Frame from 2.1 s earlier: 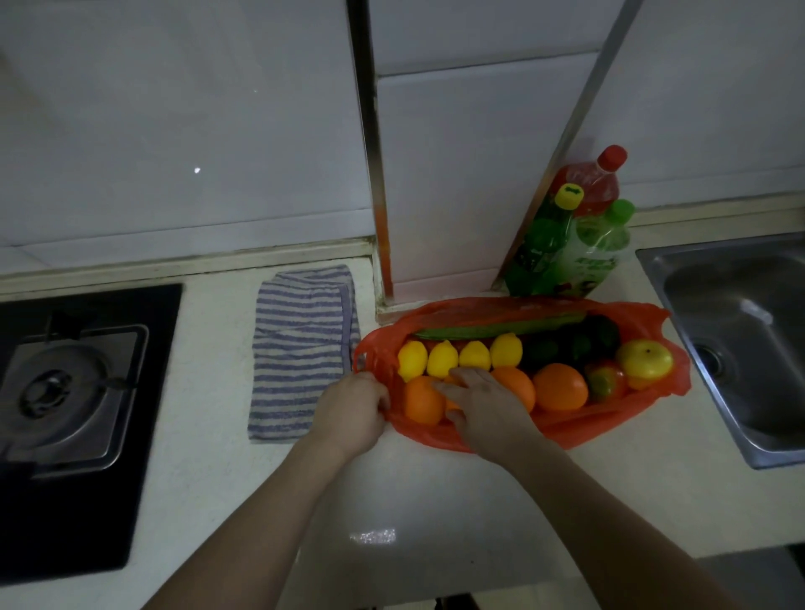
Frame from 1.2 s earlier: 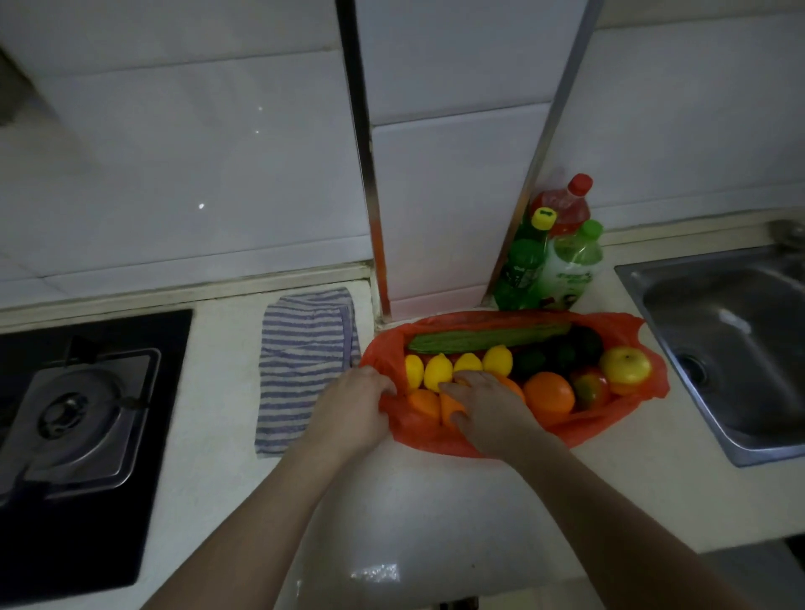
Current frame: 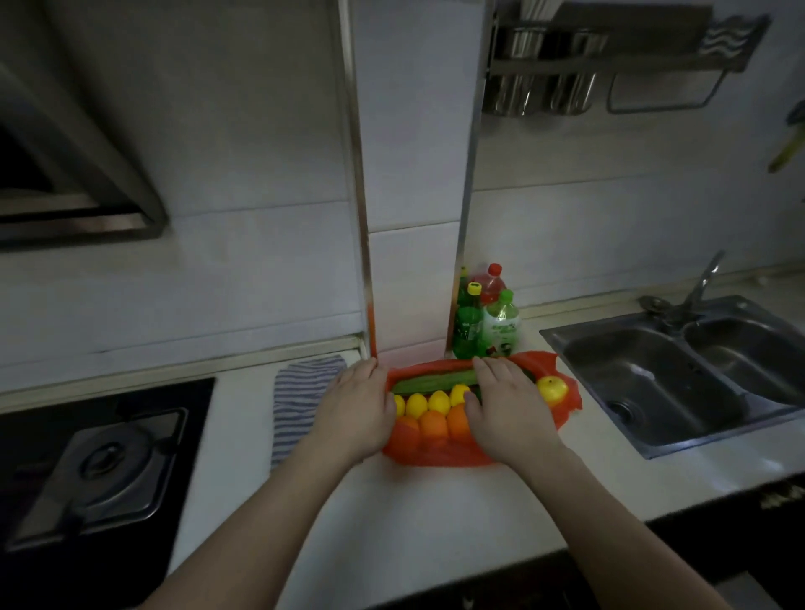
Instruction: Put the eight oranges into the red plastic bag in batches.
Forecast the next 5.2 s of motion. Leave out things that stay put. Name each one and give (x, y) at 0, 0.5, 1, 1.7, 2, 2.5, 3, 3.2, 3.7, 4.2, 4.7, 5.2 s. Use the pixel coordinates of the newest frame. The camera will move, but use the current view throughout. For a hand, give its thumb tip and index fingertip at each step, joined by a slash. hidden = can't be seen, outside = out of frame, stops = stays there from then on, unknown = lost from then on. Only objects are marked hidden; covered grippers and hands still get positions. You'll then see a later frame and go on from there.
left hand: (392, 391)/(388, 368) (305, 459)/(297, 422) outside outside outside outside outside outside outside outside outside outside
right hand: (465, 388)/(475, 353) (412, 423)/(414, 387) (107, 547)/(138, 472) outside outside outside outside outside outside outside outside outside

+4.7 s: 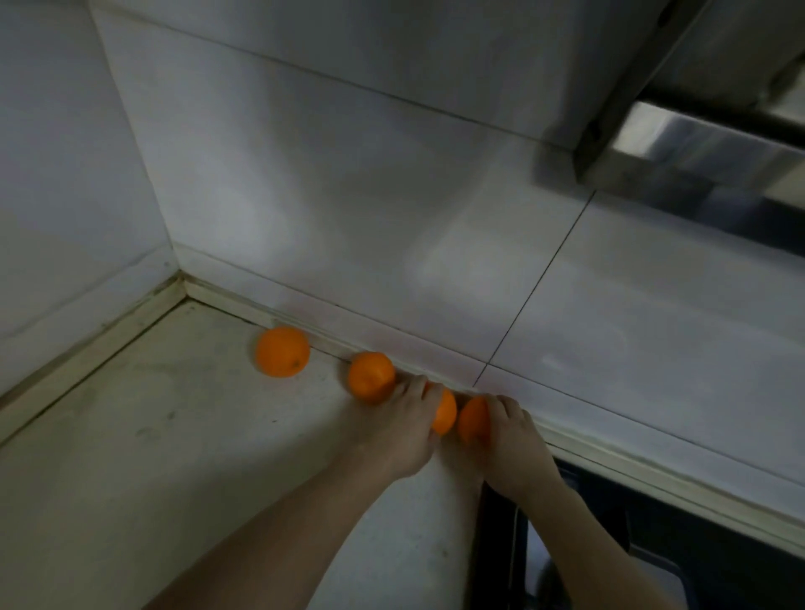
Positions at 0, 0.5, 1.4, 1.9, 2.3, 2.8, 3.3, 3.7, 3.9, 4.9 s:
orange: (479, 421) (484, 439) hidden hidden hidden hidden hidden hidden hidden hidden
left hand: (435, 432)/(443, 386) (429, 466)/(437, 404) unknown
right hand: (465, 433)/(482, 394) (476, 474)/(497, 414) unknown

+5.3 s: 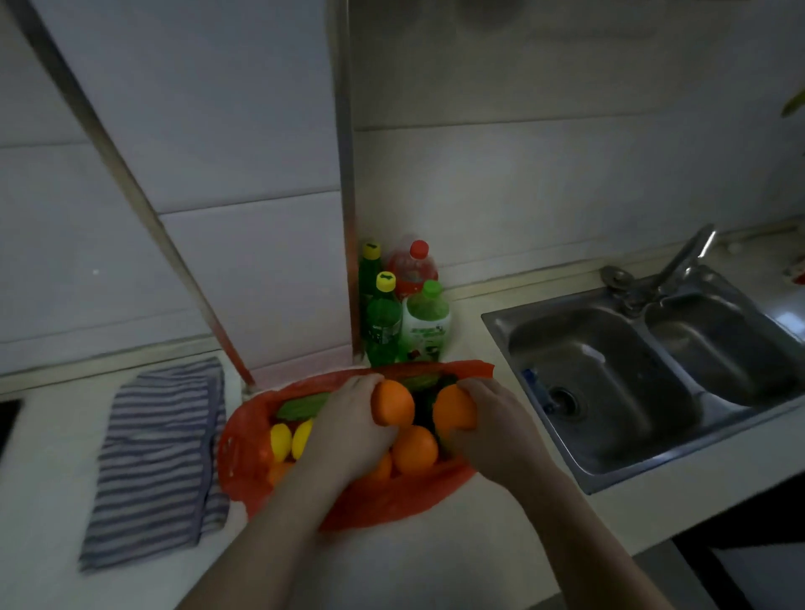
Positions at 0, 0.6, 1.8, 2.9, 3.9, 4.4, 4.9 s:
orange: (391, 405) (401, 394) (399, 384) (389, 390) stops
orange: (454, 411) (441, 382) (433, 371) stops
left hand: (395, 424)/(382, 372) (415, 400)/(385, 371) (396, 405)/(386, 356) (397, 383)/(381, 344) (310, 577)/(288, 506) outside unknown
right hand: (454, 427)/(452, 383) (443, 392)/(436, 361) (440, 385)/(428, 345) (435, 383)/(439, 348) (462, 559)/(455, 476) outside unknown

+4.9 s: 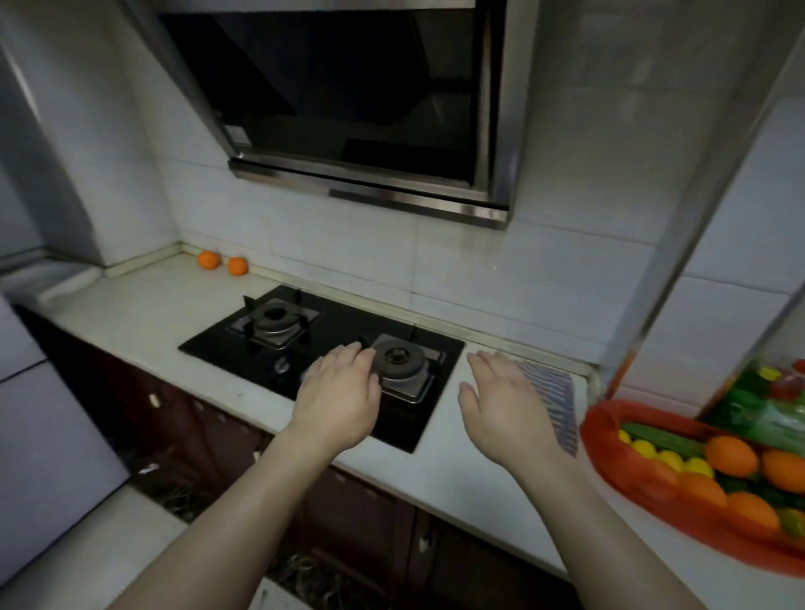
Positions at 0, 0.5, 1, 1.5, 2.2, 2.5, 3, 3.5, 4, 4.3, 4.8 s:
orange: (209, 259) (209, 259) (209, 259) (209, 259) (209, 259) (209, 259) (209, 259) (210, 259) (198, 250) (176, 241) (121, 237)
orange: (238, 265) (238, 265) (238, 265) (238, 265) (238, 265) (238, 265) (238, 265) (235, 266) (223, 258) (207, 250) (155, 248)
left hand: (374, 372)/(370, 346) (246, 336)/(245, 317) (193, 279)/(191, 269) (114, 259)/(116, 248) (90, 248)/(96, 239) (129, 245)/(134, 239) (189, 251)/(191, 241) (211, 260)/(212, 248) (198, 252)/(198, 239) (175, 244)/(175, 229) (119, 242)/(118, 221)
right hand: (463, 379)/(471, 349) (328, 326)/(336, 304) (260, 272)/(268, 256) (180, 257)/(190, 246) (148, 250)/(162, 241) (180, 249)/(194, 243) (221, 252)/(232, 247) (226, 263)/(235, 253) (214, 257)/(221, 247) (196, 250)/(205, 237) (140, 252)/(152, 232)

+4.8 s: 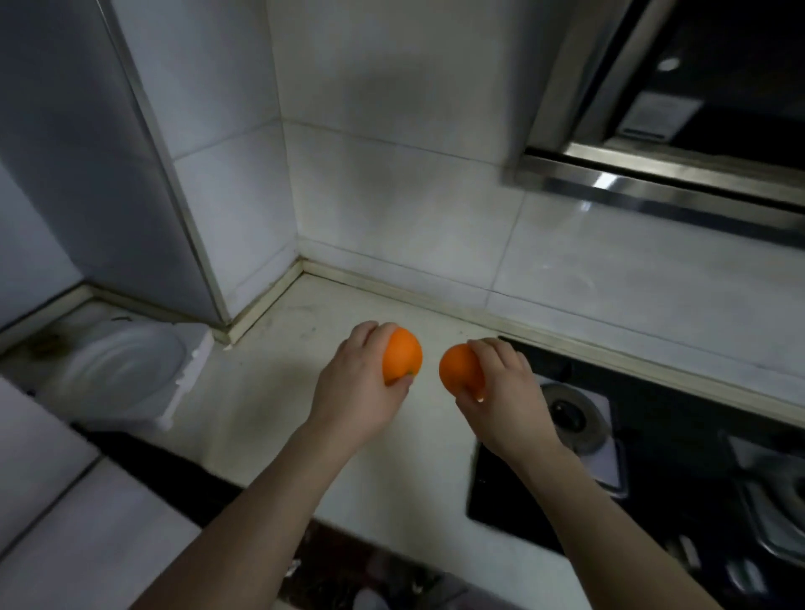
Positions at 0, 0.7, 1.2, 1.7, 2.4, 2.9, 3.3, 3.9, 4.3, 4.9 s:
orange: (398, 355) (740, 541) outside outside outside outside outside outside outside outside
orange: (463, 370) outside outside outside outside outside outside outside outside outside
left hand: (411, 375)/(394, 323) outside/(775, 500) outside outside outside outside outside outside outside outside
right hand: (458, 393)/(468, 343) outside outside outside outside outside outside outside outside outside

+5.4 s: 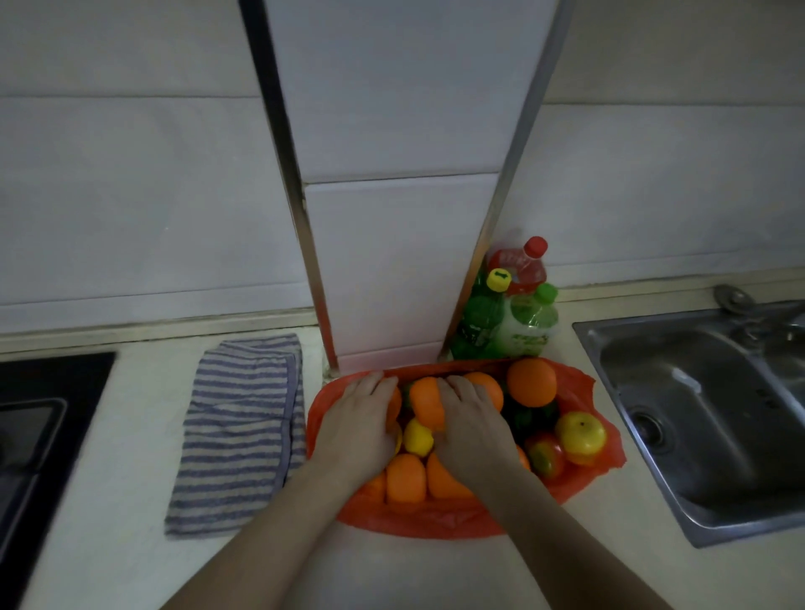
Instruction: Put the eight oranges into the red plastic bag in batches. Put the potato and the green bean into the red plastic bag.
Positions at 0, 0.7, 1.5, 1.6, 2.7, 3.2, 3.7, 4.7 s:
left hand: (389, 427)/(395, 371) (419, 497)/(401, 440) outside outside outside unknown
right hand: (438, 426)/(439, 373) (512, 499)/(510, 431) outside outside unknown

